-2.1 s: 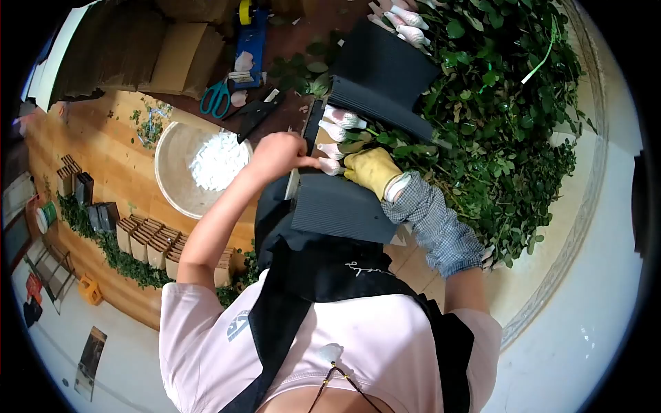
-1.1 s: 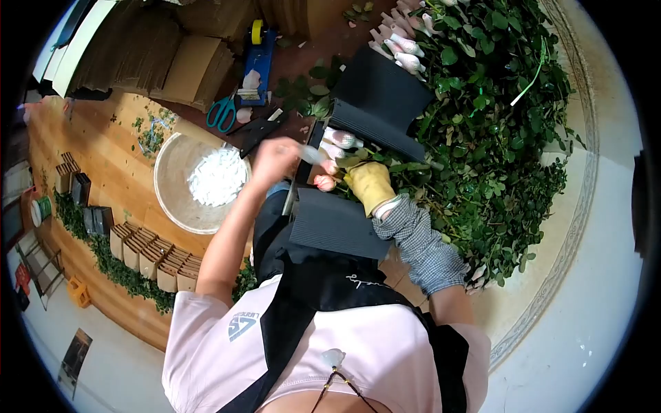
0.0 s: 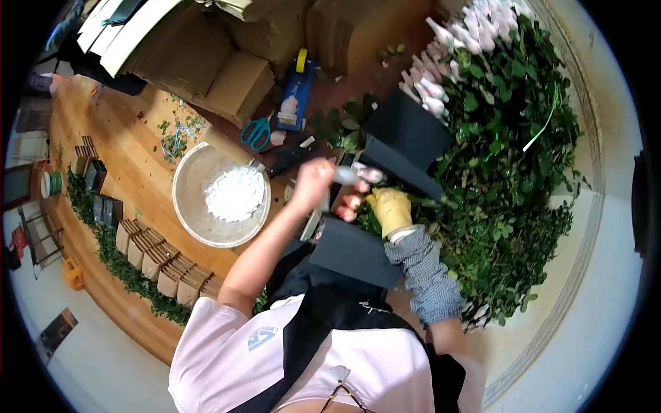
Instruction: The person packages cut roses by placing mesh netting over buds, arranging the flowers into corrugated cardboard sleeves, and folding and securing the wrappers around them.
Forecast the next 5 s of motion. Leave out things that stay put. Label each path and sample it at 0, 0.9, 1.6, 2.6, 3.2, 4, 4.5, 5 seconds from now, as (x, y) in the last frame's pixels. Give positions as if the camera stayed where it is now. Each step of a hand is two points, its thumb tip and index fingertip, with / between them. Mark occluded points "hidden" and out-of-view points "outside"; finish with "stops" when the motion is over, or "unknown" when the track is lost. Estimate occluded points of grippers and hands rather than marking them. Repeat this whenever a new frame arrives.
white mesh bud net: (369, 173) (373, 177) (338, 153) hidden hidden hidden hidden hidden
white mesh bud net: hidden hidden (370, 176) (369, 173) (221, 188) hidden hidden hidden
pink long-stemmed rose: (364, 219) (364, 219) (364, 219) (364, 219) (364, 219) (352, 216) (349, 213) (355, 217)
left hand: (331, 168)/(333, 173) (359, 172)/(360, 170) (325, 153)/(325, 158) (363, 183)/(354, 178) (226, 184)/(212, 181) (336, 192)/(341, 189) (342, 199)/(346, 188) (348, 214)/(351, 200)
right hand: (368, 199)/(375, 196) (377, 190)/(386, 189) (376, 192)/(388, 195) (380, 191)/(381, 189) (387, 197)/(387, 192) (354, 219)/(364, 210) (355, 211)/(358, 206) (364, 203)/(372, 205)

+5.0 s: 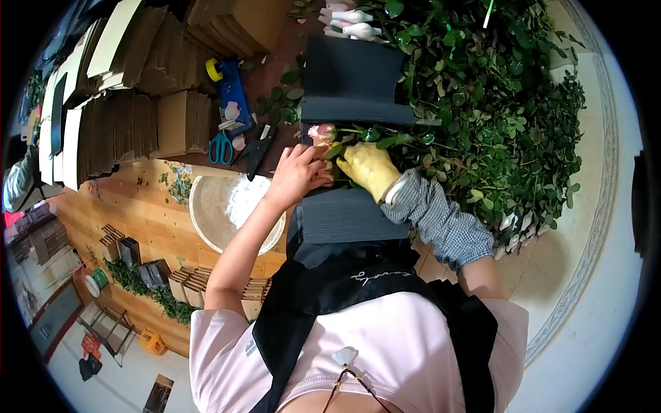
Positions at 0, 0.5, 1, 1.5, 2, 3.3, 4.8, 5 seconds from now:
black corrugated wrapper sheet: (353, 70) (353, 70) (353, 70) (353, 70) (353, 70) (360, 187) (334, 216) (338, 228)
pink long-stemmed rose: (351, 132) (340, 136) (334, 133) (332, 132) (322, 132) hidden hidden hidden
left hand: (326, 181)/(322, 167) (320, 148)/(309, 133) (330, 150)/(318, 139) (319, 147)/(313, 136) (343, 175)/(326, 156) (324, 184)/(316, 164) (327, 156)/(309, 155) (352, 215)/(361, 200)
right hand: (340, 162)/(350, 160) (342, 151)/(350, 144) (341, 152)/(333, 129) (341, 143)/(341, 141) (335, 150)/(332, 135) (340, 162)/(330, 131) (346, 177)/(336, 138) (341, 164)/(332, 137)

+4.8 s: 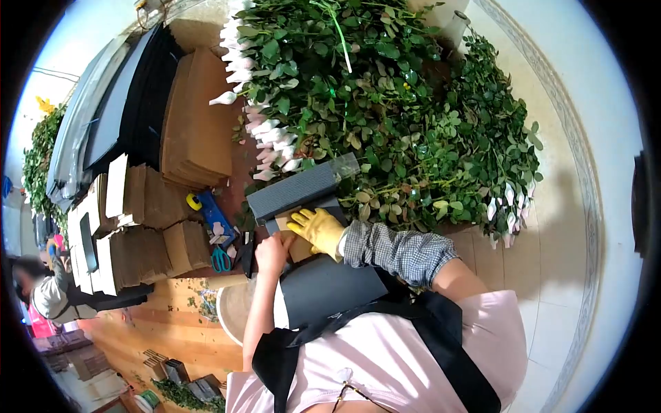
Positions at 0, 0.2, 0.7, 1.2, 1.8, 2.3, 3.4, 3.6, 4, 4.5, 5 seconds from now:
black corrugated wrapper sheet: (325, 284) (324, 290) (321, 265) (327, 248) (327, 246) (326, 243) (324, 264) stops
pink long-stemmed rose: hidden hidden hidden hidden hidden (502, 128) (387, 212) (385, 225) (382, 230) (386, 199) (384, 198)
pink long-stemmed rose: hidden hidden hidden hidden hidden hidden hidden hidden hidden (496, 147) (545, 152)
left hand: (291, 238)/(279, 242) (301, 269)/(312, 258) (311, 265)/(299, 253) (316, 273)/(312, 248) (315, 270)/(311, 251) (318, 268)/(312, 250) (303, 249)/(302, 244) (309, 257)/(307, 249) stops
right hand: (314, 248)/(293, 222) (304, 240)/(290, 223) (307, 243)/(292, 223) (338, 261)/(336, 238) (460, 167)/(465, 149) (508, 142)/(511, 134) (352, 223)/(348, 217) (378, 234)/(380, 224) (369, 227)/(367, 237) (492, 153)/(495, 148) (542, 164)/(543, 155)

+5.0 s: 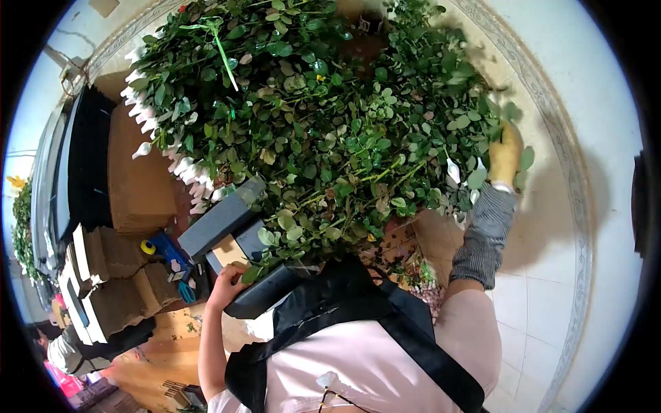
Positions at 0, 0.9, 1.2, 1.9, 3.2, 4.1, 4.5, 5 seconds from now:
pink long-stemmed rose: (498, 116) (297, 234) (314, 227) (317, 223) (320, 222) hidden hidden hidden
pink long-stemmed rose: hidden hidden hidden hidden (441, 134) (242, 239) (252, 209) (324, 196)
left hand: (248, 285)/(243, 273) (240, 281)/(230, 262) (242, 282)/(235, 264) (238, 277)/(237, 265) (245, 284)/(234, 265) (244, 280)/(232, 263) stops
right hand: (496, 131)/(496, 119) (276, 233)/(273, 230) (307, 232)/(308, 224) (317, 221)/(309, 218) (445, 142)/(445, 134) (236, 269)/(232, 263) (254, 202)/(239, 195) (320, 204)/(313, 200)

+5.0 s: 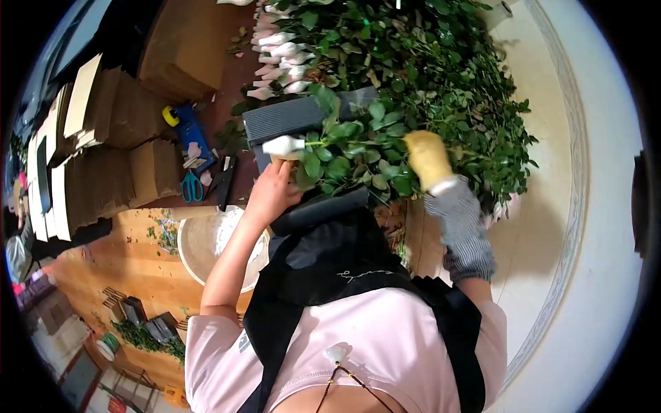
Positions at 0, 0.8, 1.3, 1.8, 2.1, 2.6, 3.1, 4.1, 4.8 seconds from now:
pink long-stemmed rose: (393, 141) (379, 165) (370, 159) (370, 159) (370, 159) (370, 159) (370, 159) hidden hidden
pink long-stemmed rose: hidden hidden hidden hidden hidden outside outside (396, 134) (387, 153)
left hand: (295, 194)/(292, 165) (287, 184)/(291, 159) (283, 185)/(284, 161) (284, 185)/(284, 164) (287, 185)/(288, 165) (285, 186)/(281, 169) (287, 188)/(284, 167) (292, 184)/(290, 150) (290, 187)/(292, 158)
right hand: (414, 147)/(406, 140) (408, 137)/(398, 116) (404, 86)/(401, 88) (399, 104)/(400, 96) (393, 70)/(395, 52) outside (388, 1)/outside (423, 114)/(427, 119) (396, 152)/(394, 151)

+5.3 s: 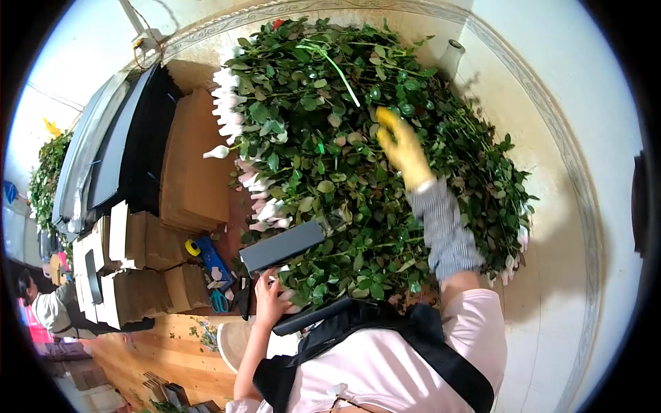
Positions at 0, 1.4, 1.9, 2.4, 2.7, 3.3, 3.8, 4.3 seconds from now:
pink long-stemmed rose: hidden (350, 114) (354, 253) (361, 251) (364, 251) (344, 246) stops
left hand: (287, 302)/(280, 282) (287, 299)/(278, 287) (292, 298)/(281, 279) (293, 296)/(280, 278) (291, 298)/(281, 280) (286, 310)/(281, 311) (261, 307)/(266, 311) (280, 301)/(280, 307)
right hand: (383, 131)/(385, 111) (361, 127)/(365, 118) (376, 254)/(366, 247) (373, 256)/(369, 245) (370, 250)/(365, 240) (302, 308)/(301, 300) (312, 298)/(314, 294) (305, 301)/(308, 297)

